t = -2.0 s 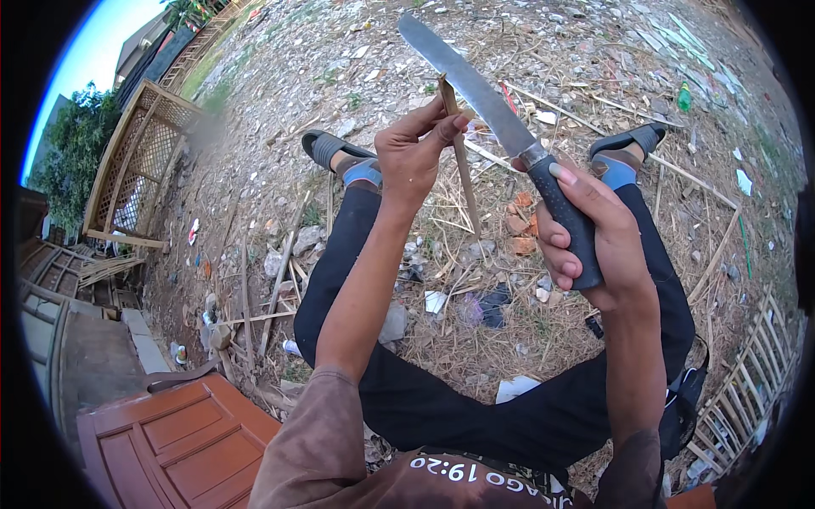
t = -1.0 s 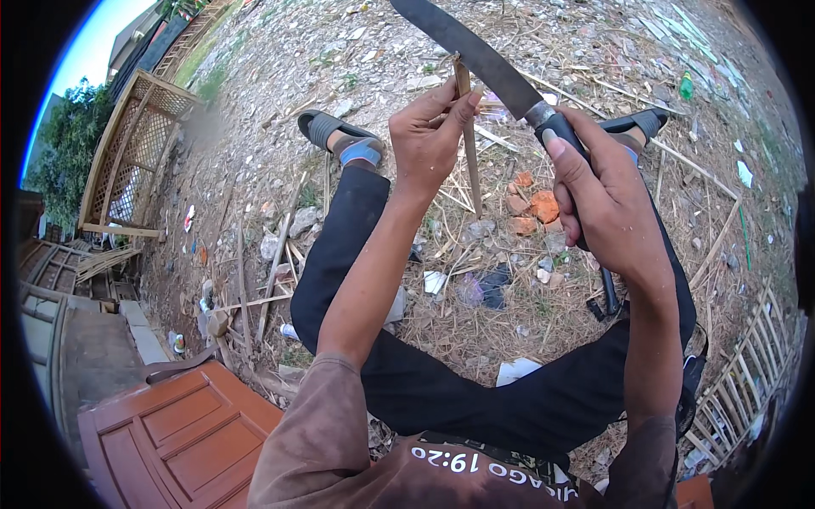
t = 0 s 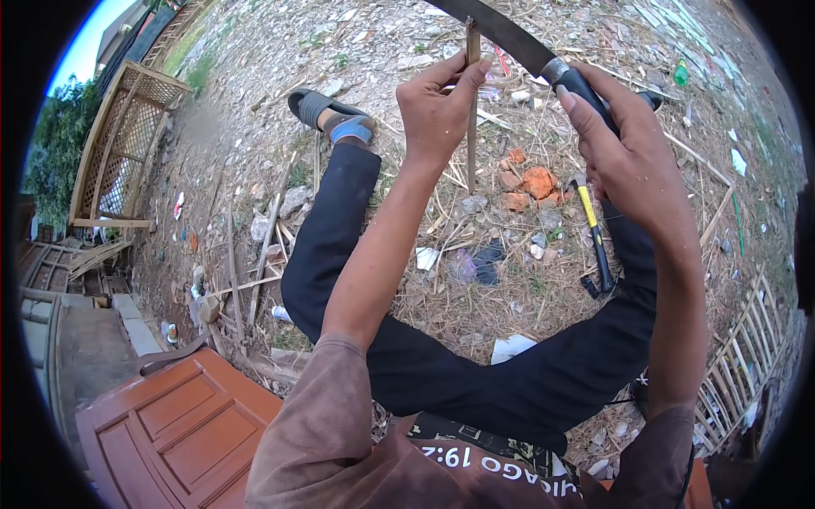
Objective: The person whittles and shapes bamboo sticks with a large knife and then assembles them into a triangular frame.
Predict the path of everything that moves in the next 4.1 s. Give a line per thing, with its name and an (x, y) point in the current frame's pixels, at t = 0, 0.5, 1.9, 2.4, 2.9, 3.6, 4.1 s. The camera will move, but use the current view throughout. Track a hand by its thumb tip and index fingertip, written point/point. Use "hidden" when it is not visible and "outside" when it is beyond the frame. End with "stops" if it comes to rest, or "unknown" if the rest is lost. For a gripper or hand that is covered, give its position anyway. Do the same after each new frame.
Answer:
large knife with black handle: (528, 52) (505, 56) (503, 60) (497, 74) (487, 85) (475, 131) (491, 207)
bamboo stick: (472, 112) (462, 111) hidden hidden hidden (449, 123) (467, 120)
left hand: (485, 66)/(474, 51) (469, 105)/(461, 93) unknown
right hand: (569, 103)/(569, 83) (542, 108)/(543, 92) (553, 110)/(551, 73) (543, 125)/(540, 90) (537, 141)/(534, 109) (506, 170)/(507, 146) (513, 236)/(518, 222)

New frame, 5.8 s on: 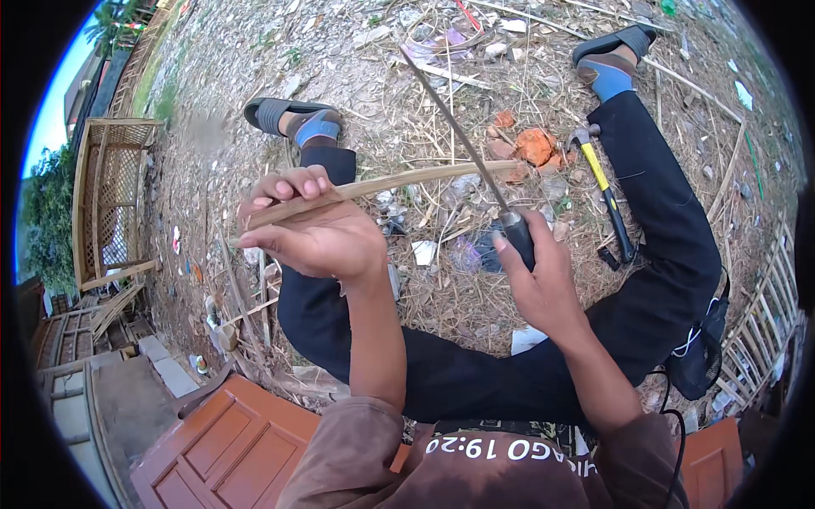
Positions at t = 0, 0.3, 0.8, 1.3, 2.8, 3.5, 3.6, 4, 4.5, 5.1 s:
large knife with black handle: (474, 155) (405, 200) (406, 218) (516, 193) (532, 173) (539, 183) (556, 180) (408, 182) (419, 177) (544, 164)
bamboo stick: (388, 182) (419, 202) (442, 221) (454, 213) (385, 180) (431, 163) (425, 156) (418, 174) (414, 183) (447, 188)
left hand: (234, 245)/(274, 193) (332, 270)/(294, 232) (377, 287)/(352, 258) (395, 268)/(374, 239) (233, 260)/(233, 224) (313, 184)/(310, 158) (306, 175)/(304, 154) (321, 210)/(309, 181) (321, 224)/(311, 201) (343, 223)/(328, 190)
right hand: (504, 239)/(514, 215) (460, 289)/(473, 249) (469, 304)/(486, 278) (521, 250)/(536, 242) (538, 218)/(550, 219) (547, 220)/(557, 219) (553, 217)/(564, 220) (459, 246)/(480, 234) (487, 239)/(505, 229) (547, 205)/(555, 209)

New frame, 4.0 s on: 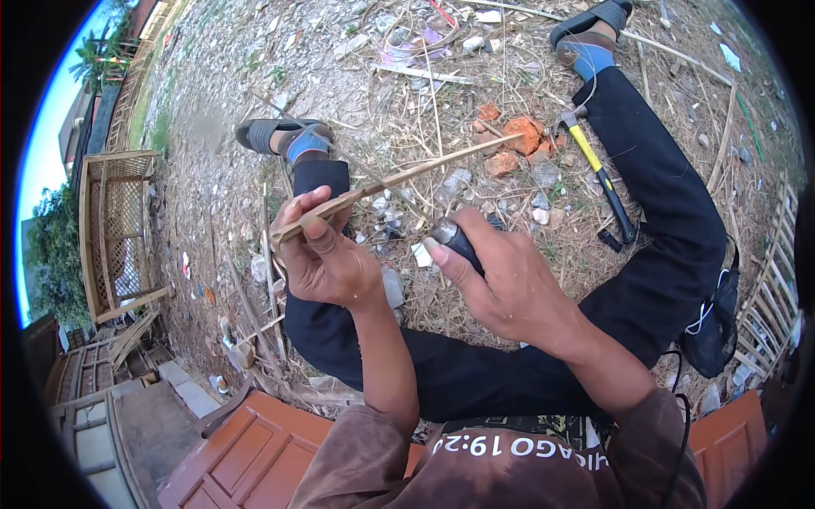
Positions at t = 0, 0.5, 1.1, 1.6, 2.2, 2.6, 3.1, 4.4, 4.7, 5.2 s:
large knife with black handle: (388, 188) (403, 181) (530, 153) (511, 159) (406, 152) (441, 152) (519, 151) (481, 161) (533, 151) (538, 106)
bamboo stick: (395, 179) (394, 189) (422, 190) (400, 171) (399, 148) (398, 153) (402, 161) (402, 158) (410, 144) (391, 119)
left hand: (305, 226)/(292, 199) (308, 238)/(299, 217) (323, 236)/(309, 206) (298, 207)/(288, 186) (293, 176)/(284, 167) (296, 173)/(287, 184) (308, 185)/(298, 187) (311, 182)/(308, 187) (314, 167)/(312, 173) (397, 109)/(312, 102)
right hand: (444, 245)/(466, 231) (477, 235)/(495, 223) (538, 193)/(548, 197) (525, 202)/(536, 204) (458, 226)/(480, 218) (475, 213)/(492, 209) (519, 184)/(530, 188) (506, 194)/(517, 191) (544, 189)/(555, 197) (548, 165)/(552, 178)

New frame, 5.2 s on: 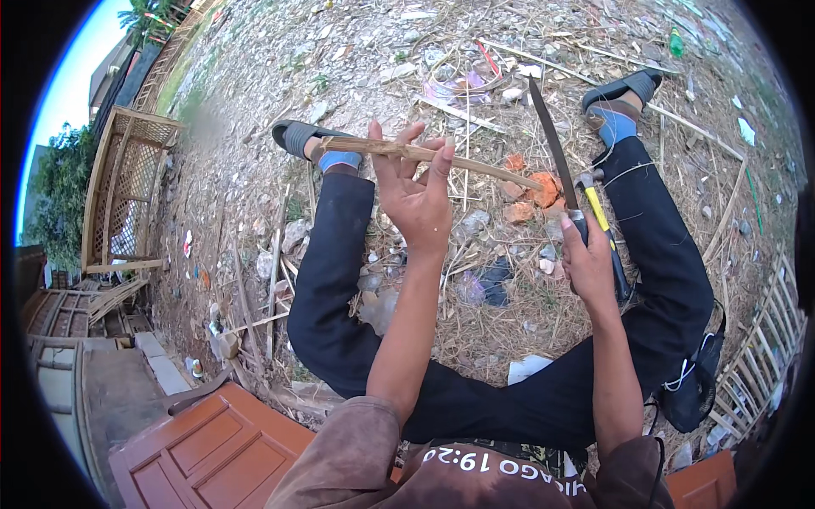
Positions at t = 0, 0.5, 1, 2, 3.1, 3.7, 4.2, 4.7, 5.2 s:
large knife with black handle: (560, 165) (560, 171) (530, 137) (489, 294) (506, 245) (476, 301) (478, 309) (501, 232) (480, 257)
bamboo stick: (436, 157) (458, 180) (491, 272) (497, 296) (479, 299) (474, 303) (477, 298) (480, 308) (478, 306)
left hand: (442, 148)/(368, 124) (431, 145)/(434, 131) (487, 234)/(498, 235) (480, 323)/(489, 345) (469, 333)/(481, 352) (467, 325)/(479, 343) (466, 326)/(479, 343) (473, 334)/(484, 352) (471, 335)/(481, 354)
right hand: (561, 219)/(562, 232) (566, 230)/(571, 233) (533, 211)/(543, 206) (542, 288)/(546, 279) (554, 272)/(557, 261) (527, 291)/(528, 280) (536, 290)/(536, 280) (543, 255)/(547, 246) (527, 276)/(530, 265)

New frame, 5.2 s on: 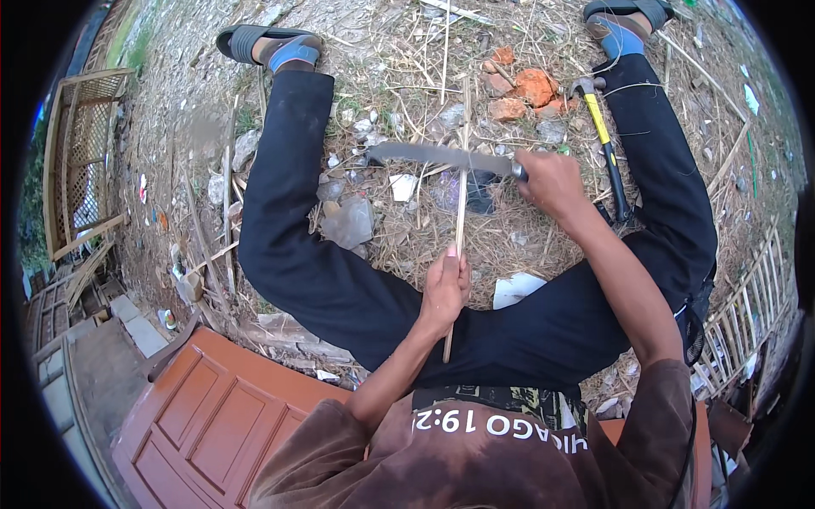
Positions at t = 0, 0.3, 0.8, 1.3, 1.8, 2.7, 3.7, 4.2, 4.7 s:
large knife with black handle: (463, 159) (486, 133) (468, 235) (560, 108) (498, 110) (442, 246) (488, 139) (453, 275) (495, 136)
left hand: (453, 250)/(465, 273) (459, 250)/(472, 274) (455, 251)/(468, 275) (458, 251)/(471, 271) (455, 254)/(468, 275) (448, 248)/(459, 283) (450, 258)/(472, 263) (454, 272)/(464, 292) (455, 273)/(467, 294)
right hand: (518, 186)/(522, 173) (527, 182)/(533, 176) (522, 175)/(527, 171) (557, 133)/(561, 133) (539, 156)/(544, 146) (515, 226)/(516, 215) (540, 170)/(548, 164) (509, 252)/(507, 240) (530, 186)/(533, 173)

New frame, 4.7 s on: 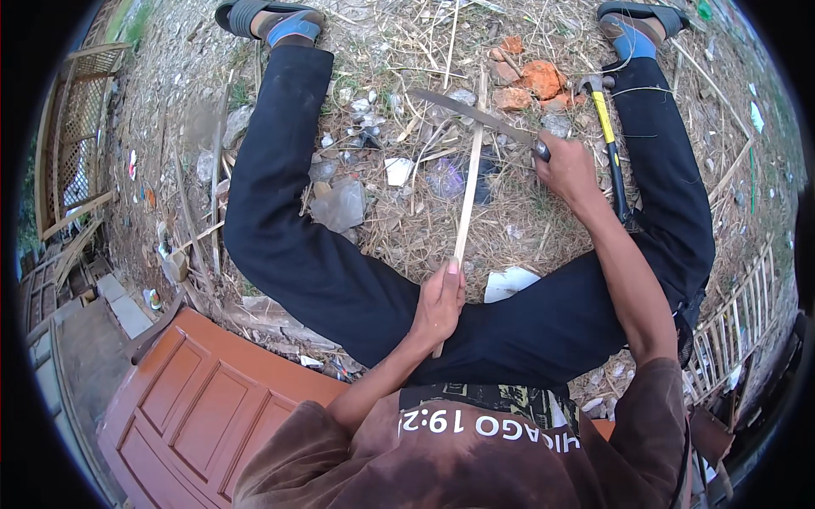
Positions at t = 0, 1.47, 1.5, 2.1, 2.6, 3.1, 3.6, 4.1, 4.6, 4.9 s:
large knife with black handle: (494, 123) (461, 260) (469, 252) (474, 233) (517, 79) (472, 105) (519, 78) (569, 82) (581, 62) (561, 87)
bamboo stick: (466, 214) (487, 203) (489, 205) (490, 203) (443, 182) (397, 132) (349, 70) (340, 93) (400, 66) (421, 47)
left hand: (447, 262)/(458, 284) (472, 275)/(468, 276) (472, 277)/(468, 277) (469, 280)/(464, 279) (436, 230)/(456, 222) (423, 140)/(432, 133) (415, 96)/(419, 85) (287, 84)/(300, 69) (297, 63)/(297, 56) (361, 33)/(342, 30)
right hand: (528, 176)/(531, 163) (526, 241)/(521, 227) (533, 224)/(532, 210) (535, 187)/(539, 179) (545, 134)/(560, 140) (485, 155)/(497, 166) (508, 166)/(518, 161) (521, 148)/(531, 141) (561, 107)/(564, 101) (559, 136)/(568, 128)

